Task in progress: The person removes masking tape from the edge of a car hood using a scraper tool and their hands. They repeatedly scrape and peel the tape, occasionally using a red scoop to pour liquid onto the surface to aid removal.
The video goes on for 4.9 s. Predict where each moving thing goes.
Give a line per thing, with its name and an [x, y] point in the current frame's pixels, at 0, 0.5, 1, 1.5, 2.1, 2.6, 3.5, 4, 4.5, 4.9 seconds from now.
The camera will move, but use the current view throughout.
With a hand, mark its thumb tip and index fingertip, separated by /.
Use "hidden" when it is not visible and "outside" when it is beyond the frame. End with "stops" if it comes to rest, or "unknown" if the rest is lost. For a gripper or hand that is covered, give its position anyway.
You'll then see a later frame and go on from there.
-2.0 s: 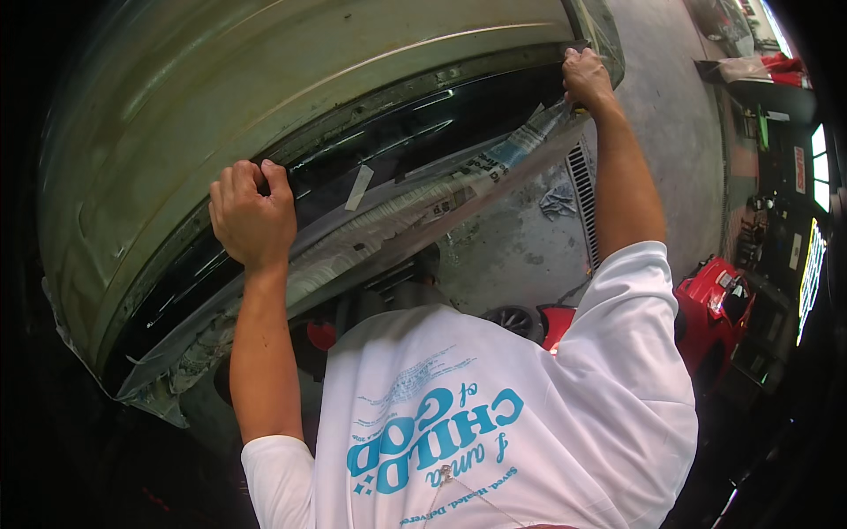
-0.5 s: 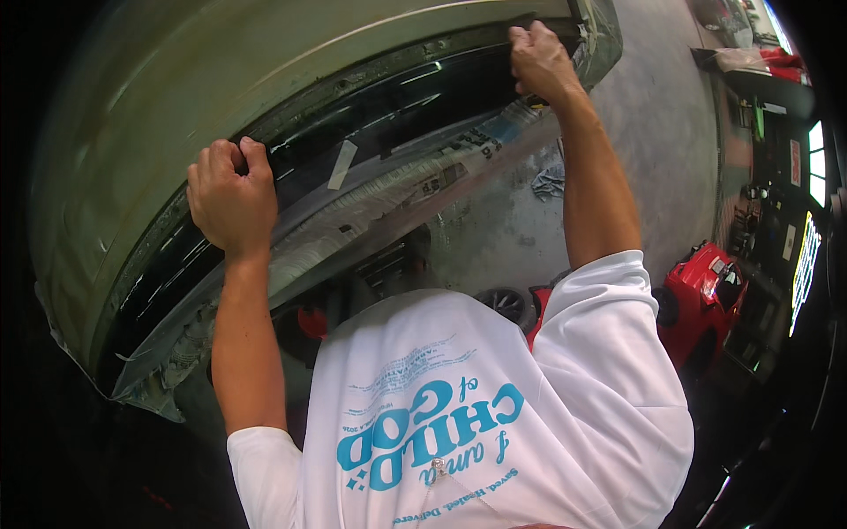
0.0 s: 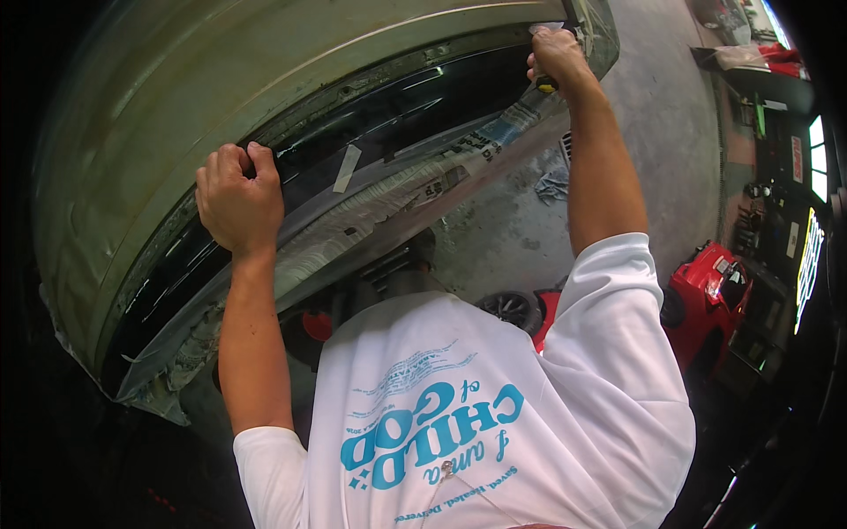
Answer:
metal scraper with wrapped yellowish handle: [548, 56] [543, 62] [469, 70] [525, 60] [521, 65] [529, 62] [506, 68] [441, 89] [441, 85] [452, 88]
left hand: [253, 145]/[246, 166] [255, 139]/[249, 161] [262, 140]/[256, 158] [255, 143]/[249, 162] [265, 141]/[259, 159] [257, 140]/[249, 159] [261, 139]/[254, 146] [262, 135]/[255, 144] [271, 137]/[263, 143] [264, 129]/[255, 136]
right hand: [529, 27]/[527, 43] [528, 30]/[532, 45] [455, 45]/[470, 53] [515, 33]/[512, 51] [508, 33]/[513, 51] [519, 34]/[519, 52] [492, 35]/[495, 54] [413, 54]/[429, 73] [416, 54]/[438, 61] [425, 54]/[439, 78]

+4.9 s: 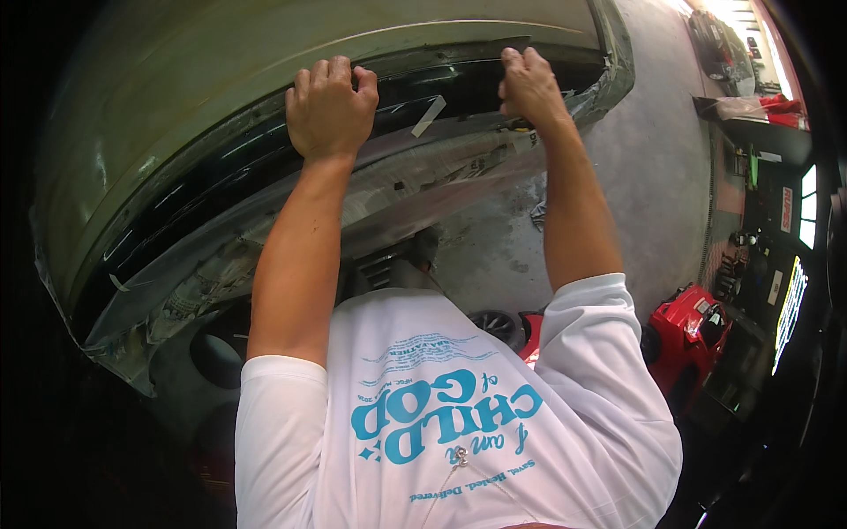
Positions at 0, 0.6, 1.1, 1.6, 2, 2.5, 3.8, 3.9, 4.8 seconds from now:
metal scraper with wrapped yellowish handle: [517, 79] [645, 122] [624, 262] [616, 291] [615, 275] [611, 256] [536, 156] [499, 139] [250, 63]
left hand: [357, 69]/[342, 75] [352, 73]/[337, 82] [427, 86]/[409, 56] [580, 91]/[553, 47] [542, 92]/[514, 47] [529, 107]/[495, 60] [519, 196]/[506, 184] [506, 196]/[498, 182] [292, 83]/[281, 93]
right hand: [504, 48]/[507, 70] [661, 100]/[637, 96] [639, 252]/[625, 247] [630, 282]/[620, 277] [630, 264]/[620, 260] [625, 245]/[614, 242] [548, 150]/[537, 142] [513, 138]/[500, 129] [562, 85]/[581, 64]

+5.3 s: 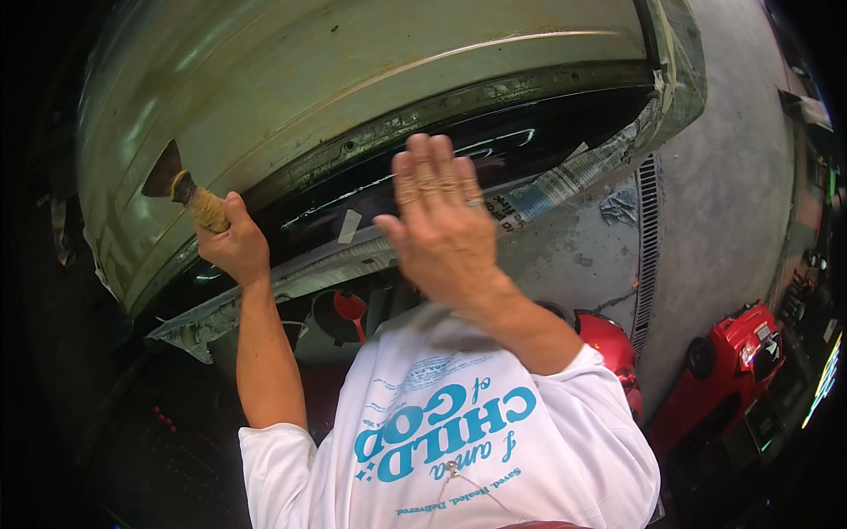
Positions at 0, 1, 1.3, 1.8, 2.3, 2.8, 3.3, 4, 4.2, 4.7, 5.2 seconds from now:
metal scraper with wrapped yellowish handle: [187, 192] [194, 183] [196, 185] [198, 187] [197, 182] [196, 172] [196, 161] [181, 155] [182, 159] [186, 159] [183, 181]
left hand: [229, 193]/[228, 203] [232, 190]/[226, 196] [235, 192]/[231, 200] [235, 192]/[234, 201] [233, 189]/[225, 193] [233, 184]/[226, 189] [234, 176]/[225, 186] [220, 170]/[209, 176] [221, 174]/[211, 180] [227, 173]/[219, 177] [228, 192]/[227, 199]
right hand: [384, 219]/[401, 151] [478, 143]/[528, 162] [516, 132]/[548, 155] [500, 141]/[528, 156] [449, 178]/[465, 153] [382, 178]/[441, 105] [464, 279]/[460, 250] [557, 159]/[608, 115] [494, 124]/[557, 77] [359, 271]/[359, 228] [501, 318]/[502, 298]

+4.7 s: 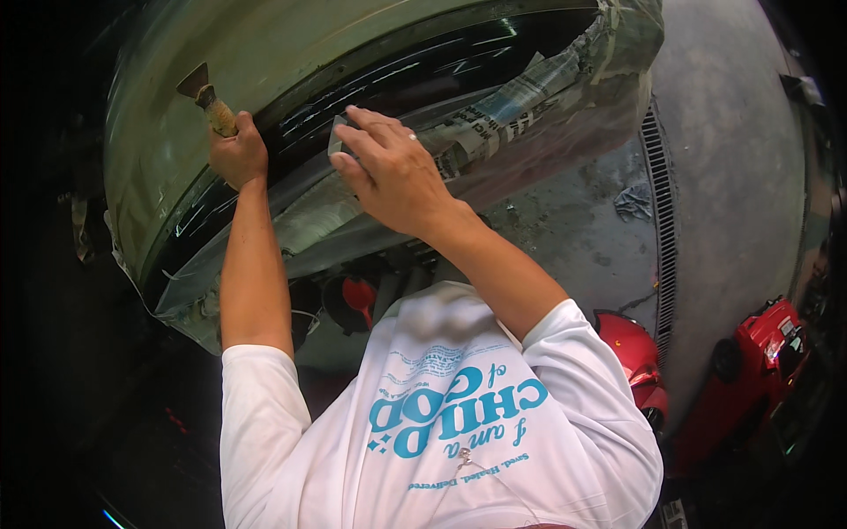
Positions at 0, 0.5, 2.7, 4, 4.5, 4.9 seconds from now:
metal scraper with wrapped yellowish handle: [209, 101] [195, 122] [421, 361] [376, 366] [197, 305] [165, 192]
red plastic scoop with handle: [357, 294] [357, 294] [358, 288] [325, 319] [178, 330] [119, 226]
left hand: [241, 113]/[235, 121] [240, 121]/[238, 130] [397, 359]/[402, 358] [358, 366]/[357, 366] [193, 296]/[190, 286] [172, 137]/[178, 131]
right hand: [338, 163]/[342, 129] [493, 248]/[493, 229] [380, 297]/[385, 287] [351, 313]/[337, 288] [229, 353]/[193, 296] [148, 251]/[108, 182]

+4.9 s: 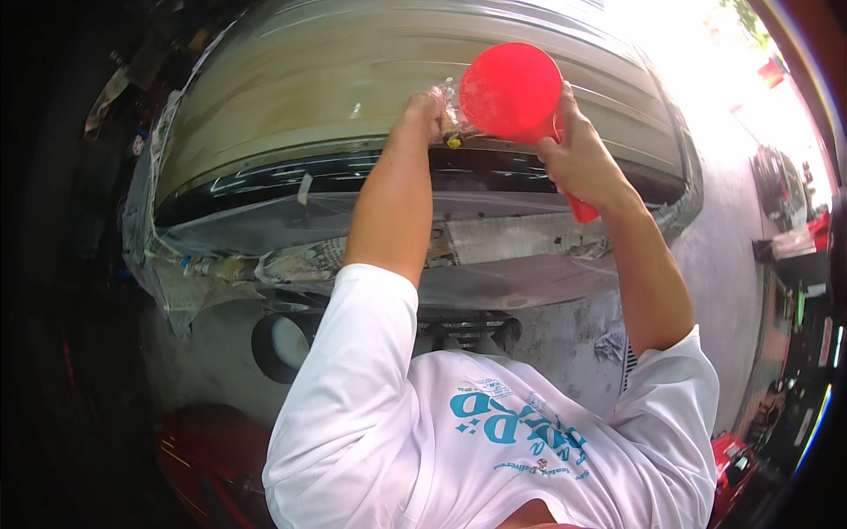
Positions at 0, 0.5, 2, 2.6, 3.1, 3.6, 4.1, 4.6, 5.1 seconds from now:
metal scraper with wrapped yellowish handle: [447, 119] [441, 94] [452, 112] stops
red plastic scoop with handle: [513, 97] [679, 212] [707, 248] [710, 232] [707, 300] [692, 311] [697, 303] [693, 311] [690, 312]
left hand: [452, 90]/[456, 92] [437, 79]/[421, 74] [635, 220]/[631, 182] [656, 213]/[659, 187] [641, 220]/[637, 183] [668, 215]/[669, 187] [641, 219]/[634, 186] [620, 205]/[603, 172] [588, 185]/[567, 154]
right hand: [549, 146]/[568, 81] [685, 256]/[701, 229] [706, 279]/[720, 269] [709, 259]/[720, 257] [703, 318]/[713, 320] [691, 330]/[699, 331] [698, 324]/[706, 322] [694, 330]/[699, 328] [691, 332]/[698, 330]

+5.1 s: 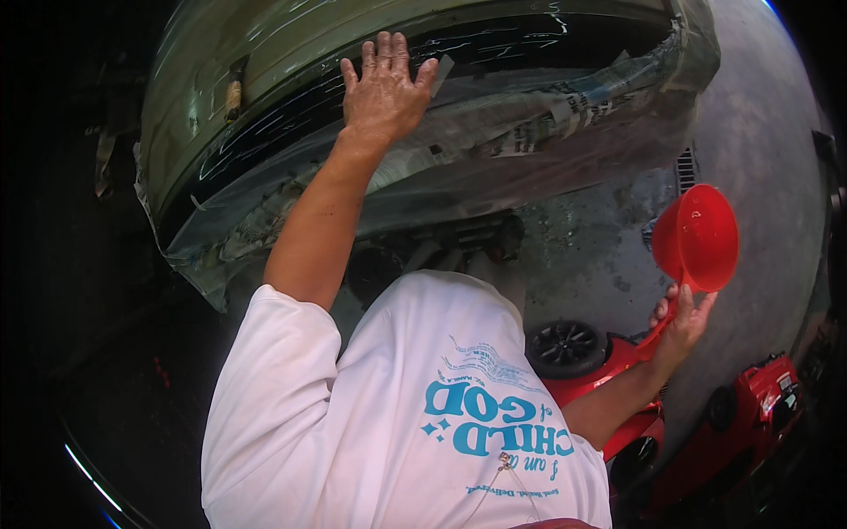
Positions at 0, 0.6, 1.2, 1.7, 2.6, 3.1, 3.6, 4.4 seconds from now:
red plastic scoop with handle: [695, 243] [701, 264] [707, 255] [701, 261] [629, 263] [460, 194] [273, 196] [206, 266]
left hand: [437, 64]/[403, 33] [590, 69]/[560, 21] [497, 77]/[469, 30] [529, 79]/[495, 26] [533, 141]/[531, 96] [420, 244]/[438, 220] [264, 241]/[291, 198] [198, 299]/[211, 266]
right hand: [688, 284]/[711, 274] [691, 300]/[710, 303] [702, 288]/[716, 286] [693, 294]/[712, 294] [608, 333]/[662, 307] [448, 297]/[528, 234] [299, 280]/[328, 195] [239, 98]/[266, 51]

